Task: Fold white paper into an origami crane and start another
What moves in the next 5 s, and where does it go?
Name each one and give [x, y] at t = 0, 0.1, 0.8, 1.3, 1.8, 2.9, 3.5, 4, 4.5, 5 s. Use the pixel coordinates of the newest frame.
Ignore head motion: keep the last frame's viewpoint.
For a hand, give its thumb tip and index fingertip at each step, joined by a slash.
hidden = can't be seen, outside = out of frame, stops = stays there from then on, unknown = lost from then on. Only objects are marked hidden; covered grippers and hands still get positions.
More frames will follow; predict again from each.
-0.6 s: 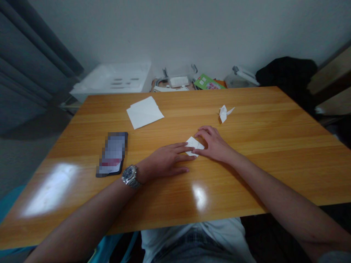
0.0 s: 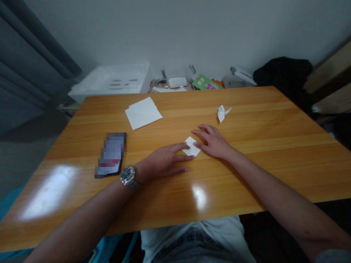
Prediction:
left hand: [185, 170]/[194, 158] [186, 170]/[194, 158] [184, 172]/[194, 163] [185, 173]/[195, 158] [185, 173]/[193, 158] [188, 172]/[195, 154] [187, 164]/[195, 150] [187, 158]/[187, 147] [186, 151]/[186, 148] [183, 147]/[183, 148]
right hand: [194, 144]/[193, 132] [195, 141]/[192, 132] [195, 138]/[192, 131] [195, 138]/[193, 131] [191, 150]/[193, 131] [193, 139]/[192, 131] [196, 141]/[191, 135] [195, 147]/[190, 141] [193, 151]/[189, 145] [191, 146]/[188, 146]

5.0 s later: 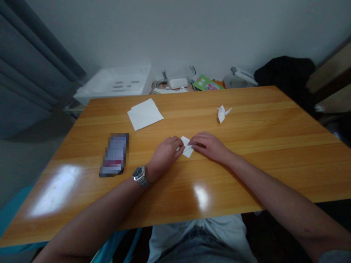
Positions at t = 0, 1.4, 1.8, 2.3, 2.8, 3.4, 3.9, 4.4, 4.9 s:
left hand: [184, 147]/[184, 148] [189, 161]/[195, 152] [189, 162]/[194, 152] [190, 162]/[195, 153] [191, 163]/[196, 152] [192, 163]/[196, 153] [192, 163]/[196, 153] [192, 163]/[196, 153] [191, 164]/[197, 156]
right hand: [192, 146]/[188, 146] [194, 142]/[192, 141] [196, 141]/[192, 139] [199, 145]/[192, 142] [199, 147]/[192, 143] [200, 146]/[191, 143] [198, 142]/[189, 137] [200, 146]/[191, 142] [199, 146]/[190, 141]

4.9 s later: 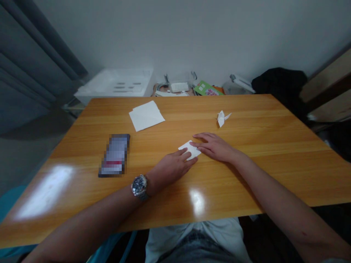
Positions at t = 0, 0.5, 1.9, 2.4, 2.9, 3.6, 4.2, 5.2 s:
right hand: [199, 149]/[190, 144] [197, 148]/[189, 143] [195, 145]/[189, 140] [194, 151]/[189, 140] [198, 151]/[190, 145] [199, 155]/[192, 152] [198, 154]/[191, 151] [198, 148]/[189, 145]

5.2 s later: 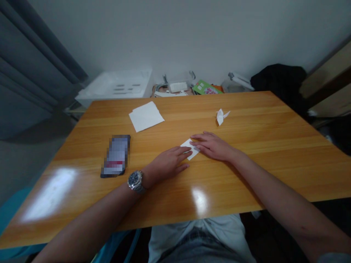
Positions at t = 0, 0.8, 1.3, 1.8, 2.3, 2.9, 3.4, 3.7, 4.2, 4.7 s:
left hand: [189, 166]/[194, 154] [190, 166]/[194, 154] [189, 166]/[193, 153] [187, 163]/[192, 154] [186, 158]/[189, 151] [186, 155]/[188, 151] [185, 153]/[187, 149] [184, 149]/[185, 146] [182, 147]/[185, 141] [188, 161]/[193, 150]
right hand: [198, 147]/[190, 144] [195, 143]/[189, 137] [194, 153]/[188, 139] [196, 155]/[189, 143] [195, 155]/[189, 147] [195, 155]/[190, 147] [195, 151]/[190, 145] [195, 146]/[193, 145] [198, 141]/[195, 139] [197, 143]/[193, 140]

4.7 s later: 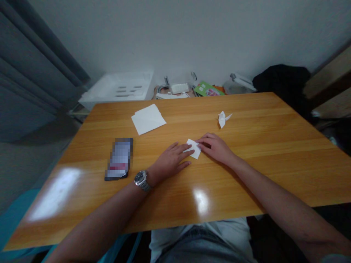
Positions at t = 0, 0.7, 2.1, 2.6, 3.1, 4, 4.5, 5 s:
small folded white paper square: [192, 148] [191, 148] [187, 150] [185, 149] [184, 149] [191, 152] stops
left hand: [190, 163]/[195, 152] [189, 162]/[194, 152] [189, 162]/[188, 153] [186, 158]/[187, 151] [186, 155]/[187, 152] [190, 166]/[196, 158] [191, 170]/[196, 160] [191, 169]/[199, 158]
right hand: [199, 145]/[195, 143] [200, 148]/[194, 146] [199, 151]/[194, 148] [197, 153]/[193, 154] [196, 154]/[191, 152] [199, 150]/[198, 151] [198, 149]/[199, 148] [197, 147]/[199, 147]

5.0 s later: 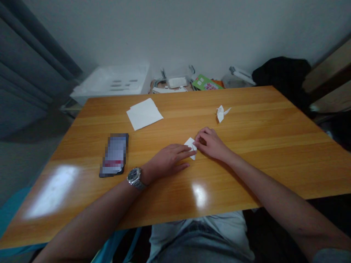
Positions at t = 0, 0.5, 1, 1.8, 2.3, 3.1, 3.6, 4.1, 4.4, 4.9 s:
left hand: [188, 165]/[197, 154] [188, 164]/[195, 155] [188, 166]/[197, 158] [187, 169]/[195, 162] [188, 171]/[197, 158] stops

